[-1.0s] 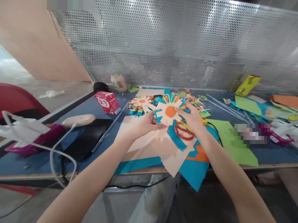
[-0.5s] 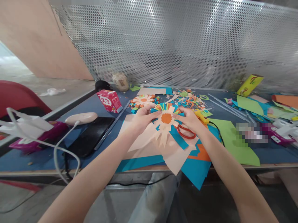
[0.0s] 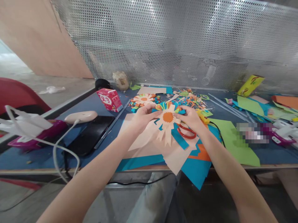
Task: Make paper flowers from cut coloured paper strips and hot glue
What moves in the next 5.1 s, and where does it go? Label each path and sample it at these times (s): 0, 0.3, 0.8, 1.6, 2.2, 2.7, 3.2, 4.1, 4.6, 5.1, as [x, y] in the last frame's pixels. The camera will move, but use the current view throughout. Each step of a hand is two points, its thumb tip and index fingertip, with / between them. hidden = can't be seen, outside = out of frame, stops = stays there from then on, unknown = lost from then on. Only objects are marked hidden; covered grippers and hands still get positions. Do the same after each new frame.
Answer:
layered paper flower with orange centre: [168, 117] [168, 117] [163, 110] [164, 128] [163, 125] [162, 130] [162, 130] [162, 130] [162, 130] hidden
red-handled scissors: [186, 131] [186, 131] [186, 131] [186, 131] [187, 126] [181, 130] [170, 136] [175, 137] [175, 142] [176, 139]
large peach paper sheet: [154, 142] [154, 142] [154, 142] [154, 142] [154, 142] [155, 141] [152, 139] [159, 126] [160, 130] [183, 128]
large blue paper sheet: [142, 162] [142, 162] [142, 162] [142, 162] [142, 162] [142, 162] [142, 162] [142, 162] [157, 147] [153, 139]
left hand: [163, 112]/[160, 108] [163, 112]/[160, 109] [156, 105]/[152, 103] [160, 122]/[158, 121] [164, 119]/[165, 116] [141, 151]/[148, 132] [139, 146]/[147, 141] [137, 169]/[147, 148] [133, 136]/[139, 133] [132, 129]/[135, 119]
right hand: [173, 114]/[175, 113] [173, 113]/[176, 113] [177, 107]/[178, 110] [181, 123]/[184, 119] [185, 132]/[185, 127] unknown

